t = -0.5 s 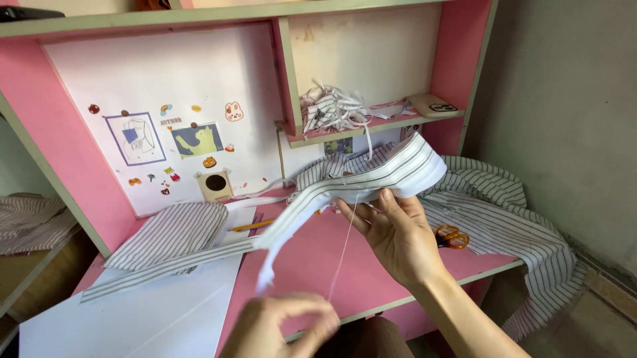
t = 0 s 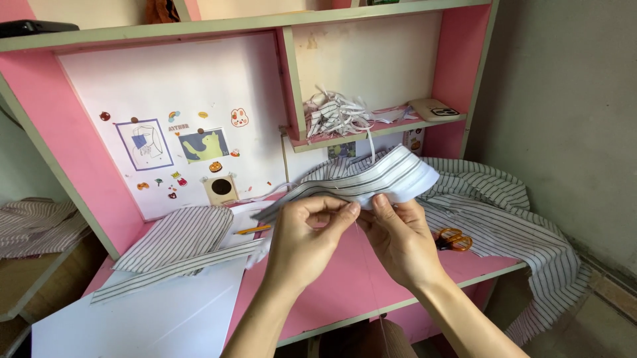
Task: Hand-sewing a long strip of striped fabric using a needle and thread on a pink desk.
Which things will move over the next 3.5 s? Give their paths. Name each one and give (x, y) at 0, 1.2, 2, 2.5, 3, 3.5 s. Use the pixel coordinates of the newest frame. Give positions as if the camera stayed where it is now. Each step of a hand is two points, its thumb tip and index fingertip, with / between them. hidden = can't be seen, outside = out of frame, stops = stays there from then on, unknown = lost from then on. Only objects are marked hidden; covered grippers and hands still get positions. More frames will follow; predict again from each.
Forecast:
long striped fabric strip with white zipper edge: (360, 184) (438, 161) (335, 254) (333, 252) (349, 249) (326, 225)
sewing needle with thread: (355, 206) (276, 289) (312, 248) (336, 221) (410, 173) hidden
left hand: (358, 207)/(359, 213) (254, 309)/(255, 318) (159, 246)/(161, 246) (341, 227)/(342, 223) (319, 280)/(319, 270) (305, 226)/(300, 234)
right hand: (379, 197)/(367, 182) (446, 164)/(443, 157) (355, 245)/(352, 248) (342, 216)/(329, 222) (409, 168)/(407, 171) (350, 179)/(345, 181)

